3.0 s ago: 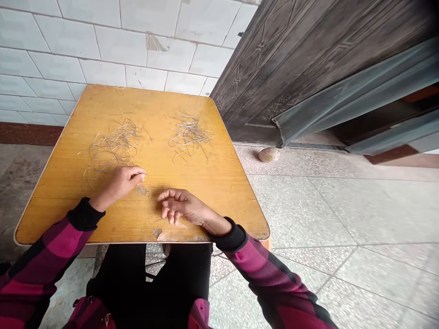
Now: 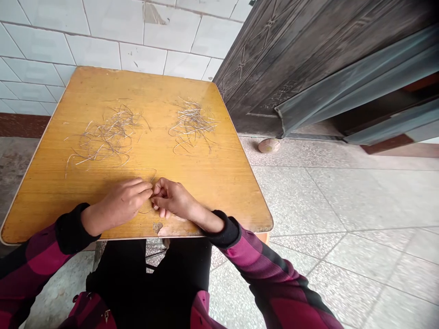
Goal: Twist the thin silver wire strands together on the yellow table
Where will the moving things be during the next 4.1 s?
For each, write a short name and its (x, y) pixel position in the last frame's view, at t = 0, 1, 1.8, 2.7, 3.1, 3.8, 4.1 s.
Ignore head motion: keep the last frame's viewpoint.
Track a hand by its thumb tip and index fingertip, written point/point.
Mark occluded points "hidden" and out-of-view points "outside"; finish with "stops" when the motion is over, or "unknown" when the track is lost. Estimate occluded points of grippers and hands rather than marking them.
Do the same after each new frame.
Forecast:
thin silver wire strand: (152, 189) (148, 183) (146, 186) (142, 187) (143, 184) stops
left hand: (147, 195)/(153, 197) (145, 207)/(153, 195) (140, 200)/(150, 187) (140, 178)/(135, 183) (140, 174)/(136, 181) (140, 170)/(132, 180) (142, 172)/(137, 180)
right hand: (152, 201)/(156, 194) (161, 206)/(153, 203) (160, 209)/(152, 203) (171, 199)/(161, 197) (151, 197)/(158, 201) (149, 194)/(153, 199) (151, 193)/(152, 204)

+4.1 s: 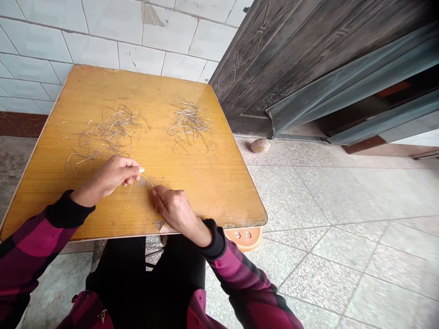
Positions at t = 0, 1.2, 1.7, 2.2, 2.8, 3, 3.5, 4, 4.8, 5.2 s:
thin silver wire strand: (146, 181) (144, 171) (143, 180) (140, 190) (145, 188) (145, 189) (138, 198) (153, 189) (158, 176) (158, 173)
left hand: (145, 170)/(139, 179) (135, 160)/(131, 164) (137, 163)/(132, 170) (141, 176)/(139, 181) (149, 184)/(149, 191) (149, 182)/(151, 185) (133, 197)/(126, 208) (148, 186)/(138, 199) stops
right hand: (153, 191)/(154, 202) (160, 189)/(156, 187) (156, 200)/(148, 196) (144, 210)/(134, 212) (134, 211)/(130, 211) (136, 208)/(131, 207) (141, 200)/(142, 201) (156, 192)/(151, 193) (178, 188)/(172, 191) (183, 187)/(176, 182)

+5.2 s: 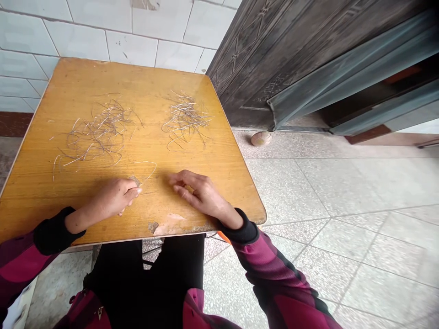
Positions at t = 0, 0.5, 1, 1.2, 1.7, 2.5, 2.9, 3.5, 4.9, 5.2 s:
left hand: (140, 189)/(130, 202) (138, 183)/(142, 178) (143, 189)/(145, 171) (143, 189)/(145, 171) (141, 187)/(146, 168) (131, 185)/(137, 188) (140, 168)/(139, 170) (141, 165)/(139, 174) (140, 180)/(142, 179) (141, 186)/(139, 189)
right hand: (175, 188)/(168, 183) (167, 190)/(163, 192) (170, 196)/(162, 191) (172, 200)/(161, 192) (173, 194)/(166, 181) (174, 183)/(169, 180) (154, 170)/(152, 169) (155, 169)/(155, 170) (169, 158)/(168, 161) (169, 179)/(169, 179)

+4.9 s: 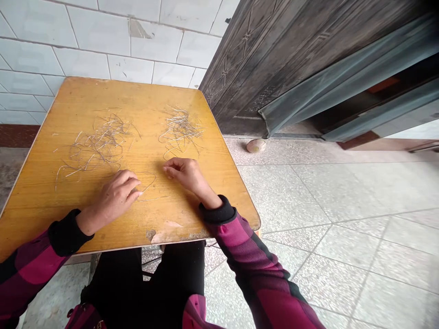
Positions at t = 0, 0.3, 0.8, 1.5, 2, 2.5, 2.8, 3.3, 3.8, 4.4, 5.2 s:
thin silver wire strand: (148, 186) (147, 187) (146, 186) (146, 185) (167, 151) hidden hidden hidden hidden hidden hidden
thin silver wire strand: hidden hidden hidden hidden hidden hidden (81, 167) (95, 166) (101, 178) (131, 174) (137, 188)
left hand: (138, 189)/(140, 188) (139, 194)/(138, 197) (115, 165)/(115, 167) (106, 162)/(108, 164) (85, 151)/(88, 153) (74, 171)/(66, 175) (77, 173)/(75, 182) (73, 151)/(72, 161) (54, 142)/(61, 148) (108, 163)/(106, 174) (128, 176)/(128, 183)
right hand: (165, 168)/(165, 171) (165, 188)/(166, 187) (169, 199)/(167, 198) (152, 176)/(153, 176) (173, 137)/(172, 140) (156, 168)/(152, 165) (152, 174)/(149, 172) (151, 177)/(148, 175) (142, 183)/(138, 172) (117, 162)/(125, 170) (155, 191)/(153, 192)

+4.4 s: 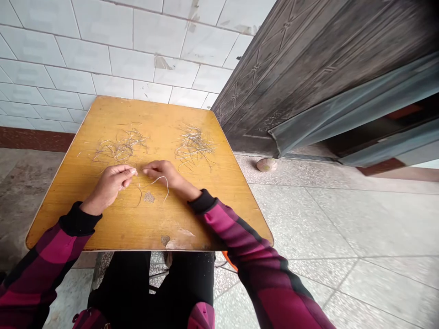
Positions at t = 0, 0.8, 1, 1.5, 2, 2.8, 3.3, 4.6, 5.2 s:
thin silver wire strand: (152, 181) (158, 194) (169, 207) (164, 197) (168, 189) (168, 186) (168, 191) (175, 187) (169, 189)
left hand: (136, 170)/(132, 179) (151, 183)/(149, 189) (159, 188)/(154, 197) (171, 202)/(167, 209) (169, 210)/(164, 214) (158, 189)/(154, 198) (159, 193)/(162, 192) (149, 187)/(153, 191) (156, 187)/(157, 192)
right hand: (140, 170)/(145, 177) (175, 198)/(171, 200) (181, 203)/(168, 199) (171, 207)/(162, 204) (174, 191)/(171, 194) (170, 204)/(167, 194) (172, 189)/(171, 198) (179, 185)/(179, 193) (169, 204)/(166, 196)

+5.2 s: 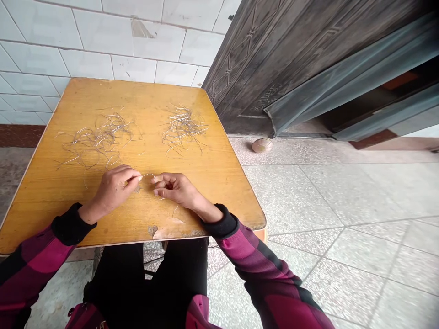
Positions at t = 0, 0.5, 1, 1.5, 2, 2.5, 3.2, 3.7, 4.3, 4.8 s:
thin silver wire strand: (152, 176) (149, 186) (150, 185) (151, 187) (158, 181) (155, 186) (156, 180) (157, 179) (169, 185) (147, 175)
left hand: (137, 176)/(140, 181) (146, 180)/(148, 186) (145, 183)/(145, 190) (145, 188)/(141, 197) (123, 182)/(118, 189) (150, 184)/(152, 189) (147, 177)/(145, 184) (145, 176)/(144, 183) (141, 177)/(143, 184) (140, 171)/(142, 178)
right hand: (153, 192)/(150, 184) (148, 192)/(147, 192) (154, 185)/(152, 186) (158, 186)/(153, 186) (171, 177)/(171, 184) (158, 186)/(158, 189) (164, 183)/(165, 187) (170, 180)/(168, 184) (193, 189)/(192, 196) (218, 211)/(218, 218)

